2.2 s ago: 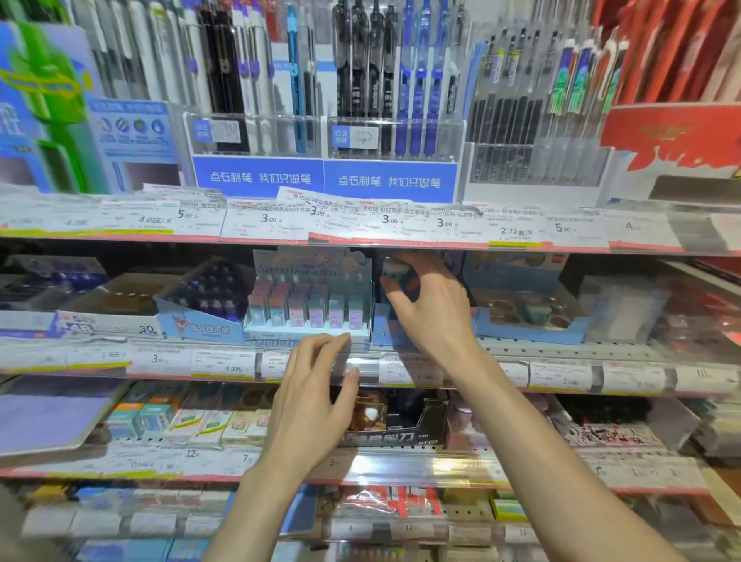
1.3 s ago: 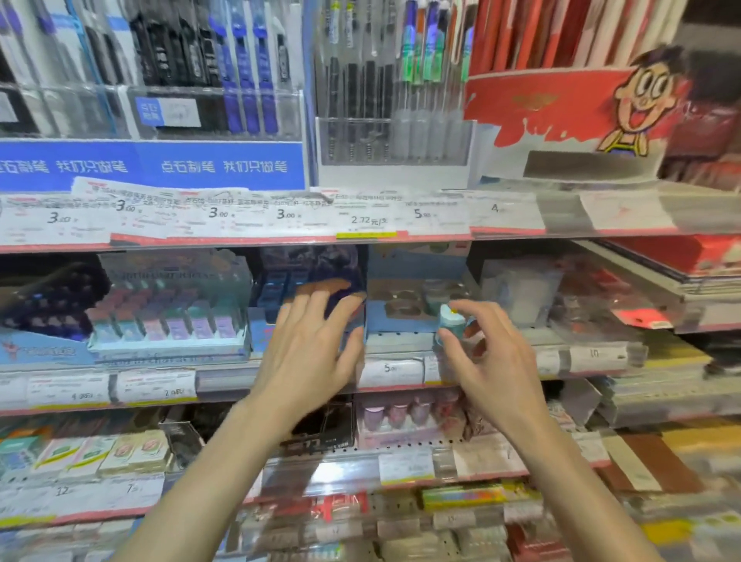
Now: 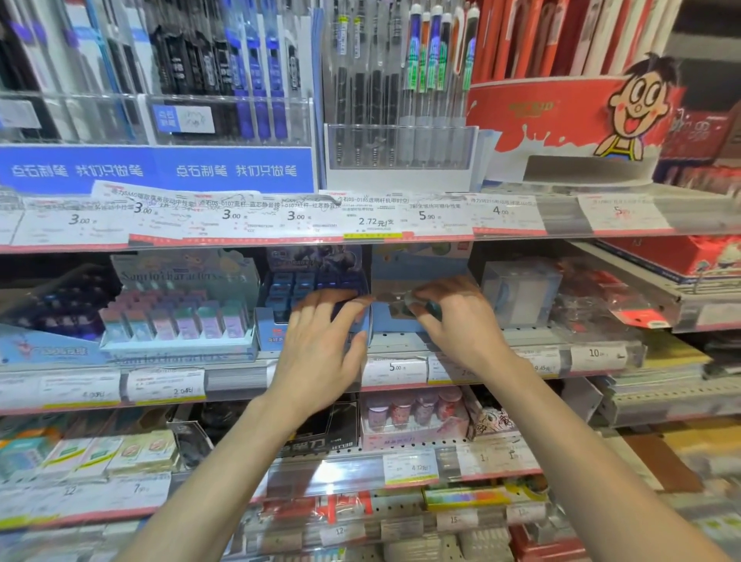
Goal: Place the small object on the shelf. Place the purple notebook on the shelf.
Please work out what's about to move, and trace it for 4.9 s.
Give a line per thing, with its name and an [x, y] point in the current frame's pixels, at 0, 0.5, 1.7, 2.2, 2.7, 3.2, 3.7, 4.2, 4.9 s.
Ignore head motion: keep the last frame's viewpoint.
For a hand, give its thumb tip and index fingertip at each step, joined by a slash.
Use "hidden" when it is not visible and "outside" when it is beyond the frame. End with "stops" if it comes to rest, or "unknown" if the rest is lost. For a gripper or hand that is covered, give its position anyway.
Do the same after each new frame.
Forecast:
left hand: [359, 333]/[360, 308] [360, 332]/[360, 306] [362, 333]/[362, 304] [347, 346]/[344, 309] [308, 463]/[291, 416] outside/[86, 506] outside outside outside
right hand: [416, 305]/[418, 295] [434, 304]/[418, 295] [411, 320]/[404, 320] [431, 340]/[442, 313] [409, 434]/[423, 386] [242, 557]/[292, 493] outside/[43, 476] outside outside

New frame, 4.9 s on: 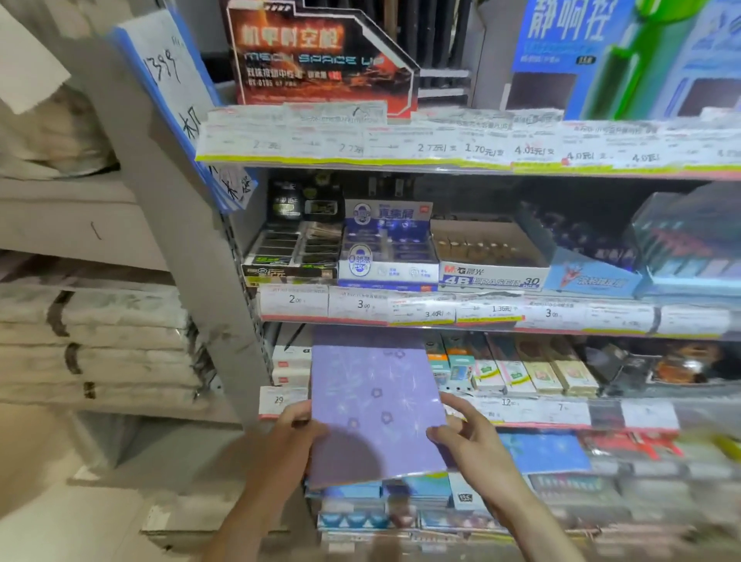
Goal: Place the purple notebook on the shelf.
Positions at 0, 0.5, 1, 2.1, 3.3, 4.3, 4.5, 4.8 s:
purple floral notebook: [374, 404] [377, 420] [388, 454] outside outside outside outside outside
left hand: [333, 426]/[329, 411] [337, 417]/[335, 410] [346, 443]/[340, 445] outside outside outside outside outside
right hand: [430, 432]/[429, 401] [409, 388]/[408, 386] [430, 434]/[425, 428] outside outside outside outside outside

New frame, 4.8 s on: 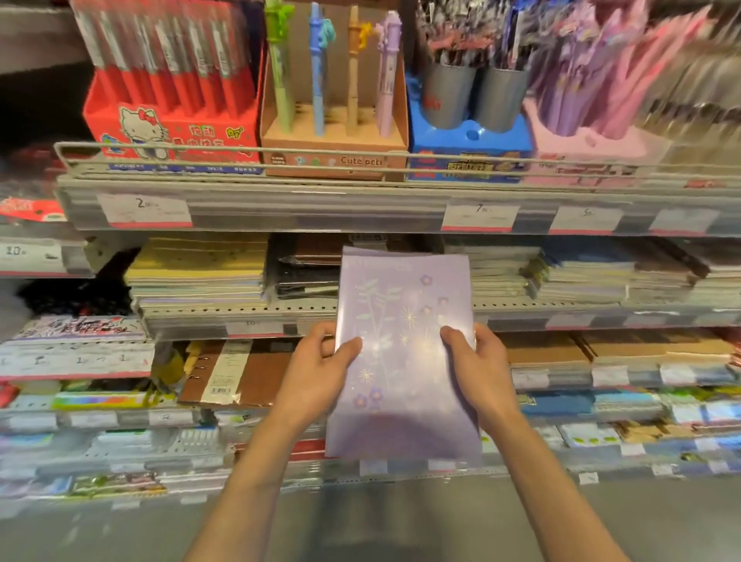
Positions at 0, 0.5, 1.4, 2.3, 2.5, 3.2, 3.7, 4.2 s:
purple floral notebook: [405, 355] [335, 332] [184, 290] [183, 263] [185, 261] [190, 256] [191, 260] [194, 261]
left hand: [358, 339]/[353, 338] [280, 317]/[279, 314] [123, 305]/[111, 283] [129, 286]/[110, 264] [127, 277]/[114, 254] [136, 274]/[122, 254] [133, 281]/[116, 255] [122, 317]/[102, 296]
right hand: [448, 328]/[442, 330] [375, 291]/[374, 288] [236, 302]/[258, 293] [221, 278]/[256, 250] [223, 278]/[253, 249] [228, 276]/[257, 247] [224, 279]/[261, 245] [237, 302]/[271, 267]

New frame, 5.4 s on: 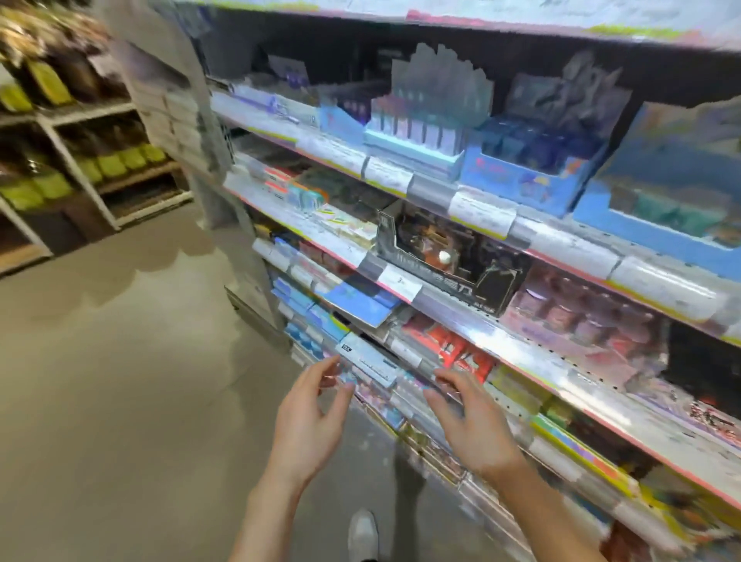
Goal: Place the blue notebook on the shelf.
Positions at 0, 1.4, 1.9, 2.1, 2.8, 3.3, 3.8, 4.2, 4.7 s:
blue fireworks notebook: [364, 299] [353, 299] [356, 302] [348, 309] [352, 309] [345, 312] [331, 325] [340, 380] [456, 478]
left hand: [350, 384]/[344, 359] [333, 287]/[341, 282] [334, 289]/[336, 292] [337, 285]/[338, 285] [342, 279]/[349, 272] [332, 285]/[336, 283] [316, 305]/[308, 304] [315, 358]/[313, 354] [413, 433]/[407, 426]
right hand: [427, 388]/[430, 372] [377, 312]/[378, 318] [371, 330]/[374, 323] [361, 338]/[367, 333] [385, 315]/[382, 312] [381, 305]/[384, 321] [357, 328]/[361, 348] [366, 393]/[366, 415] [508, 527]/outside

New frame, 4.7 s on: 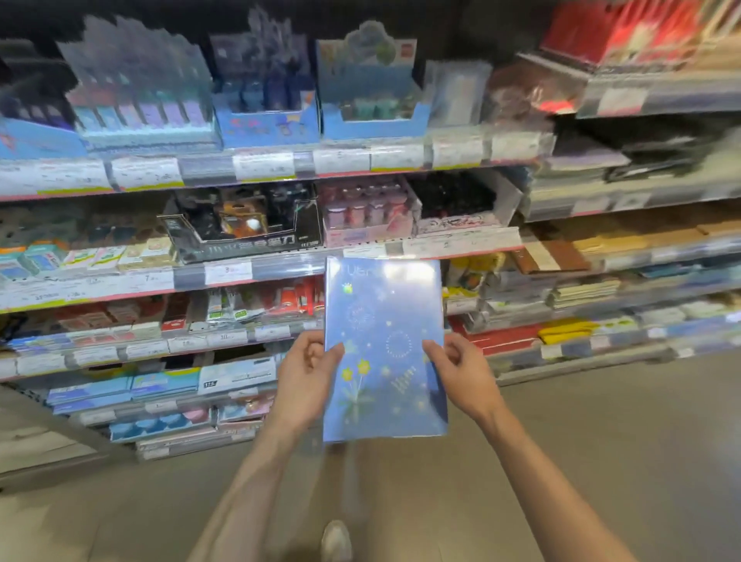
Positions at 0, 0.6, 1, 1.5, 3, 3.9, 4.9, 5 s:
blue fireworks notebook: [384, 348] [498, 183] [532, 158] [579, 183] [590, 170] [585, 163] [576, 156] [575, 156]
left hand: [341, 347]/[333, 349] [455, 179]/[448, 167] [504, 152]/[495, 145] [581, 170]/[572, 179] [593, 173]/[578, 154] [573, 187]/[568, 153] [587, 165]/[565, 146] [588, 163]/[564, 142]
right hand: [426, 342]/[440, 364] [553, 180]/[548, 186] [592, 148]/[587, 150] [639, 165]/[636, 167] [643, 161]/[634, 154] [648, 134]/[635, 132] [630, 159]/[622, 143] [626, 161]/[618, 144]

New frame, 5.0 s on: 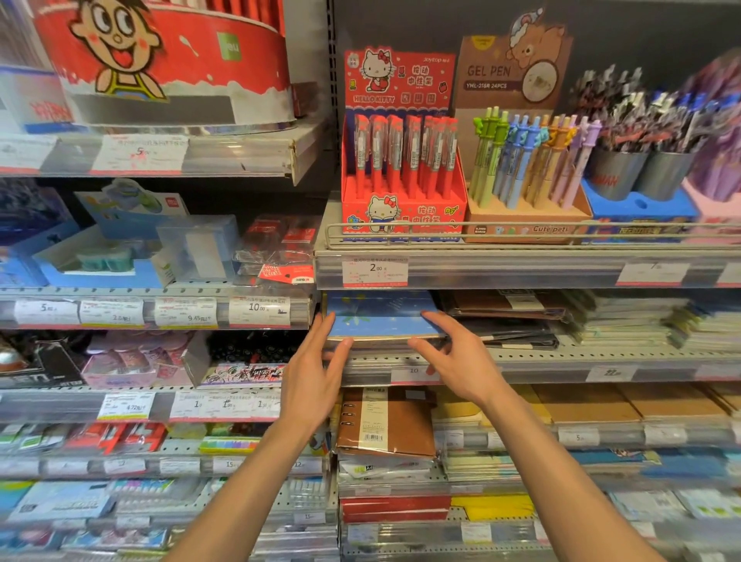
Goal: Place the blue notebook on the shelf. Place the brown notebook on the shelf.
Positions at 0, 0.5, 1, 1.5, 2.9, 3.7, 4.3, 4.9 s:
brown ring-binder notebook: [386, 422] [386, 422] [386, 422] [386, 422] [388, 431] [400, 461] [410, 494] [498, 465]
left hand: [348, 339]/[333, 308] [343, 330]/[323, 302] [342, 333]/[321, 301] [333, 358]/[315, 323] [362, 405]/[357, 406] [370, 421]/[357, 409] [377, 460]/[371, 450] [485, 448]/[473, 438]
right hand: [413, 338]/[423, 311] [408, 330]/[420, 305] [407, 332]/[420, 303] [402, 356]/[431, 311] [420, 402]/[434, 407] [427, 419]/[444, 407] [444, 463]/[456, 458] [559, 439]/[565, 428]

